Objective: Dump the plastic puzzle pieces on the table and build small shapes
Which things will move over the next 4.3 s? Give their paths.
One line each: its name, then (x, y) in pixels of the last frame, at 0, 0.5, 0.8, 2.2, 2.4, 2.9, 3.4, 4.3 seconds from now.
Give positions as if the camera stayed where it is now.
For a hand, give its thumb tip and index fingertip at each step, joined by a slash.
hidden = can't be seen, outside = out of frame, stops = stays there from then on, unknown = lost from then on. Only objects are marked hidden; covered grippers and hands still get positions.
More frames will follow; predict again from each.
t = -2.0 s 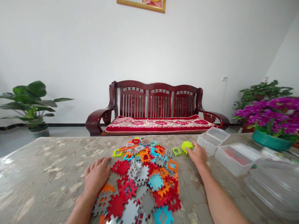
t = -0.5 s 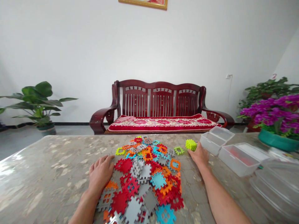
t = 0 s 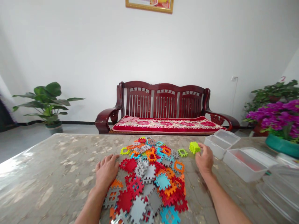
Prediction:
light green puzzle piece: hidden hidden hidden (159, 143) (161, 143) (165, 147) (168, 151) (183, 150)
right hand: (199, 152)/(197, 144) (161, 156)/(160, 150) (167, 148)/(164, 146) (162, 147)/(162, 145) (163, 148)/(161, 143) (172, 154)/(170, 152) (169, 153)/(166, 147) (188, 147)/(188, 143)

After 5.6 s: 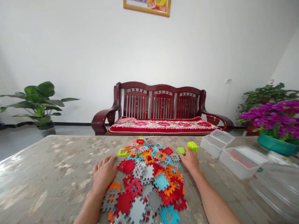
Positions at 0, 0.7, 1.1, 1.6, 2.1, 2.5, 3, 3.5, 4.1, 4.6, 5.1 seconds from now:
neon yellow solid puzzle piece: hidden hidden hidden hidden hidden hidden (142, 151) (146, 157) (169, 142) (194, 142) (191, 145)
left hand: (113, 163)/(116, 158) (117, 163)/(117, 157) (118, 164)/(118, 158) (122, 160)/(121, 156) (124, 162)/(124, 158) stops
right hand: (182, 153)/(183, 147) (171, 154)/(168, 153) (146, 150)/(146, 147) (141, 157)/(136, 154) (138, 164)/(139, 156) (139, 166)/(141, 163) (148, 154)/(144, 152) (152, 159)/(147, 151) (170, 147)/(171, 138) (194, 144)/(198, 140) (185, 146)/(185, 143)

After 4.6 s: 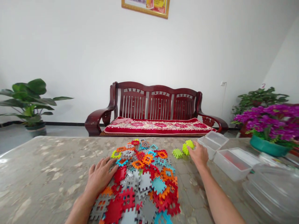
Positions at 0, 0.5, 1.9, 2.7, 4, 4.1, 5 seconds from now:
light green puzzle piece: hidden hidden (140, 170) (139, 170) (156, 156) (155, 157) (152, 158)
pile of colorful plastic puzzle pieces: (140, 181) (140, 181) (140, 187) (137, 188) stops
left hand: (115, 166)/(116, 160) (116, 165)/(117, 160) (125, 173)/(130, 170) (104, 165)/(106, 162) (109, 165)/(113, 162) stops
right hand: (190, 146)/(194, 142) (181, 148)/(181, 145) (153, 165)/(148, 159) (142, 170)/(139, 172) (160, 152)/(157, 151) (159, 154)/(156, 152) (153, 164)/(154, 158)

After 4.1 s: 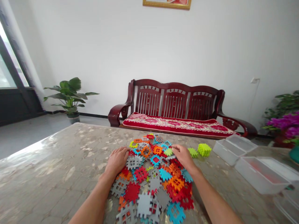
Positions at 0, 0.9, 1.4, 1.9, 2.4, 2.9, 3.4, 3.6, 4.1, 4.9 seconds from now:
light green puzzle piece: (169, 152) (166, 153) (186, 144) (191, 150) stops
neon yellow open-frame puzzle piece: (149, 169) (149, 169) (149, 169) (149, 169) (149, 169) (149, 169) (149, 170) (149, 170) (149, 169) (156, 160)
right hand: (173, 149)/(170, 148) (167, 158)/(168, 153) (185, 148)/(186, 143) (192, 154)/(194, 149) (159, 164)/(156, 163) (150, 175)/(148, 171) (152, 176)/(145, 172) (153, 175)/(146, 172) (151, 166)/(147, 167) (150, 169)/(145, 168)

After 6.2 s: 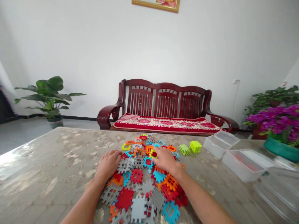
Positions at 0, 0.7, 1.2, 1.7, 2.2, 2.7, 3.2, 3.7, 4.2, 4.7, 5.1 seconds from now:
neon yellow open-frame puzzle piece: (154, 154) (170, 145) (194, 145) stops
pile of colorful plastic puzzle pieces: (145, 177) (145, 177) (145, 177) (145, 177) (146, 176) (146, 174) (146, 173) (144, 174) (143, 170) (141, 173) (141, 173)
left hand: (119, 155)/(122, 154) (119, 155)/(122, 154) (119, 155)/(122, 154) (119, 153)/(122, 151) (164, 220)/(169, 181) (147, 176)/(150, 172) (138, 180)/(142, 161) (133, 209)/(144, 178) (135, 170)/(140, 160) (108, 157)/(111, 152) (110, 158)/(113, 154)
right hand: (154, 159)/(154, 153) (169, 147)/(170, 143) (195, 143)/(198, 142) (183, 153)/(181, 152) (173, 164)/(174, 155) (174, 165)/(174, 160) (171, 163)/(170, 163) (157, 189)/(157, 160) (161, 181)/(158, 169) (168, 156)/(167, 159) (146, 137)/(146, 134)

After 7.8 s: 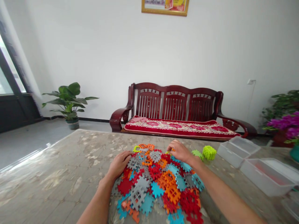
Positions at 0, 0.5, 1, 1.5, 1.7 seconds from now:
neon yellow window puzzle piece: hidden (170, 156) (176, 154) (180, 158) (179, 159)
right hand: (172, 153)/(168, 154) (173, 159)/(169, 148) (177, 160)/(171, 147) (182, 164)/(178, 153) (181, 165)/(178, 155)

